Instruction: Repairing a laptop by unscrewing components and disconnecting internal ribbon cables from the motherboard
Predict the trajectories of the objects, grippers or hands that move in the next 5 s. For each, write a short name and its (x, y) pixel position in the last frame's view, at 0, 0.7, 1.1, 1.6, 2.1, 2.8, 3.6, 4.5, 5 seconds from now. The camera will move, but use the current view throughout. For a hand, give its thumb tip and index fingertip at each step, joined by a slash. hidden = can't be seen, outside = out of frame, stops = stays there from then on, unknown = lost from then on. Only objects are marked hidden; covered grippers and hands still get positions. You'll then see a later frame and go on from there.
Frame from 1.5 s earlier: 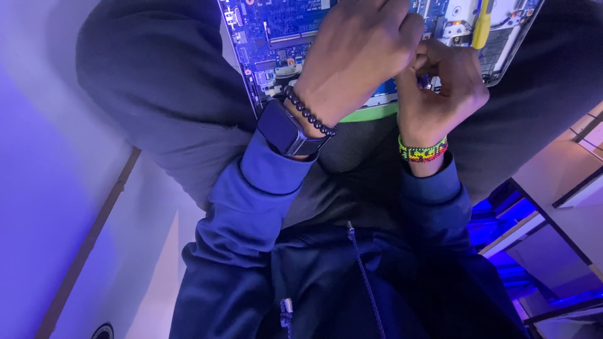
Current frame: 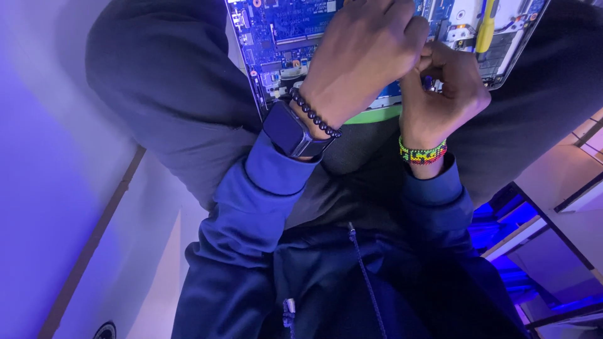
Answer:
right hand: (418, 51)/(416, 57) (420, 48)/(420, 50) (421, 51)/(421, 52) (425, 53)/(419, 54) (419, 52)/(421, 51) (424, 61)/(425, 48) (424, 52)/(422, 46) (420, 51)/(424, 51) (429, 60)/(424, 46)

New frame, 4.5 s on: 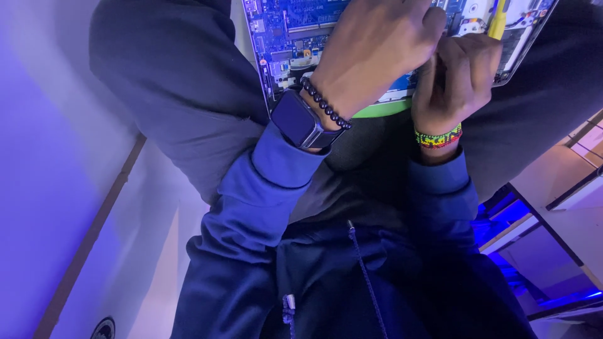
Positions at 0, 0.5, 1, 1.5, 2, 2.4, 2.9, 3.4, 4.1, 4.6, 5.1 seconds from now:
left hand: (413, 26)/(411, 39) (412, 25)/(413, 38) (413, 24)/(413, 36) (413, 26)/(412, 38) (415, 33)/(413, 38) (402, 22)/(406, 17) (408, 17)/(400, 12) (413, 16)/(405, 8) (413, 17)/(404, 9) (410, 20)/(407, 13) (410, 21)/(407, 14)
right hand: (433, 45)/(436, 45) (441, 54)/(436, 40) (439, 58)/(437, 37) (437, 62)/(436, 41) (438, 56)/(434, 43) (426, 36)/(432, 44) (419, 39)/(427, 34) (426, 40)/(428, 39) (431, 42)/(429, 33) (435, 40)/(428, 34) (432, 38)/(428, 26)

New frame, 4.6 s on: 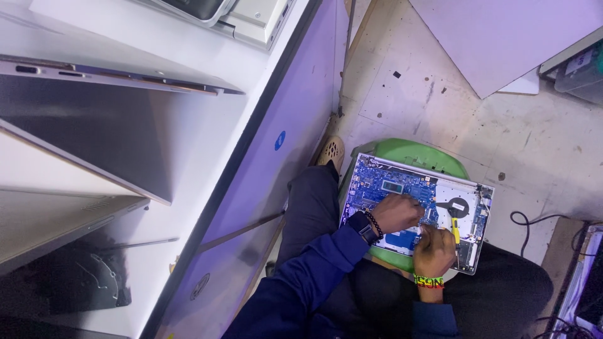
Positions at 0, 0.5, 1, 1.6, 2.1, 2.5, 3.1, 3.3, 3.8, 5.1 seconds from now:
right hand: (428, 231)/(425, 227) (427, 230)/(424, 224) (428, 229)/(426, 223) (428, 227)/(426, 227) (422, 227)/(425, 229) (424, 224)/(425, 225) (428, 228)/(426, 228) (427, 232)/(423, 232) (421, 225)/(424, 225) (421, 243)/(418, 232)

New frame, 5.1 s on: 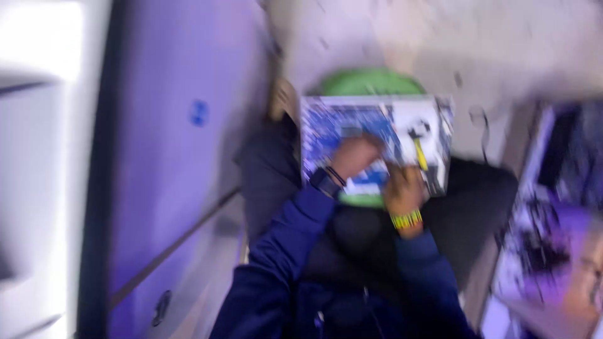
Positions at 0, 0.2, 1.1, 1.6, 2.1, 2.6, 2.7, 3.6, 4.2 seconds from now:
left hand: (378, 151)/(376, 152) (380, 151)/(377, 151) (375, 149)/(380, 146) (370, 151)/(375, 146) (372, 150)/(374, 149) (372, 151)/(374, 150) (373, 151)/(374, 154) (383, 152)/(379, 149) (381, 131)/(381, 130)
right hand: (393, 173)/(388, 163) (403, 172)/(394, 162) (389, 162)/(390, 159) (387, 156)/(385, 155) (386, 156)/(383, 155) (384, 158)/(385, 158) (383, 158)/(385, 159) (387, 163)/(387, 162) (384, 158)/(385, 157)

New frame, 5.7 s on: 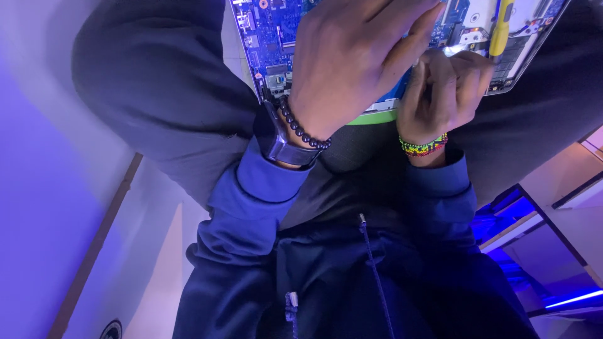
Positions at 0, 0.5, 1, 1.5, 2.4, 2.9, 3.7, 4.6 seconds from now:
open silver laptop with blue motherboard: (391, 24) (391, 24) (391, 24) (391, 24) (391, 24) (391, 24) outside (400, 15)
yellow-handled screwdriver: (500, 34) (500, 34) (500, 34) (500, 34) (500, 34) (500, 34) (523, 25) (527, 88)
left hand: (432, 7)/(426, 10) (433, 20)/(421, 25) (399, 56)/(396, 59) (398, 60)/(395, 66) (403, 65)/(407, 63) (415, 79)/(403, 73) (442, 51)/(450, 20) (446, 61)/(446, 31)
right hand: (426, 58)/(425, 57) (426, 59)/(425, 59) (420, 64)/(424, 59) (423, 62)/(425, 76) (483, 78)/(473, 106) (492, 58)/(498, 76) (509, 38)/(537, 13) (542, 47)/(531, 45)

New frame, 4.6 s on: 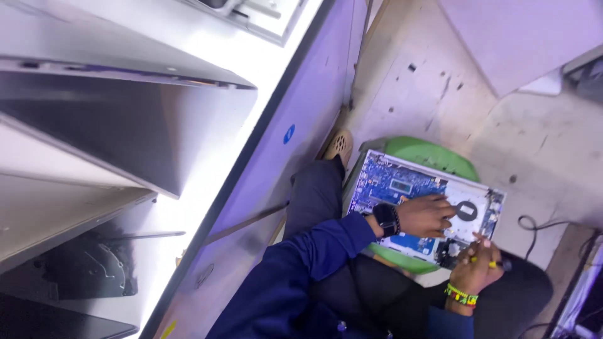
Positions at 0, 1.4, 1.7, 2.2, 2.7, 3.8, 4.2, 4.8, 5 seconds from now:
open silver laptop with blue motherboard: (423, 210) (407, 208) (413, 207) (414, 203) (415, 192) (431, 201) (421, 203) (415, 207) (415, 208)
yellow-handled screwdriver: (485, 263) (504, 224) (509, 233) (522, 238) (484, 237) (507, 195) (504, 196) (498, 196) (498, 195)
thin laptop antenna cable: (415, 169) (415, 169) (437, 181) (478, 190) (467, 203) (459, 173) (436, 174) stops
left hand: (444, 238)/(443, 226) (445, 222)/(448, 214) (439, 165)/(440, 150) (454, 178)/(448, 172) (469, 195)/(487, 186) (453, 158)/(463, 157) (422, 157)/(428, 156) (425, 156)/(437, 151) (428, 156)/(433, 157)
right hand: (485, 240)/(480, 239) (499, 210)/(500, 208) (492, 212)/(504, 220) (502, 218)/(515, 225) (469, 214)/(472, 220) (490, 179)/(497, 179) (482, 181)/(499, 187) (472, 186)/(493, 187) (472, 184)/(492, 187)

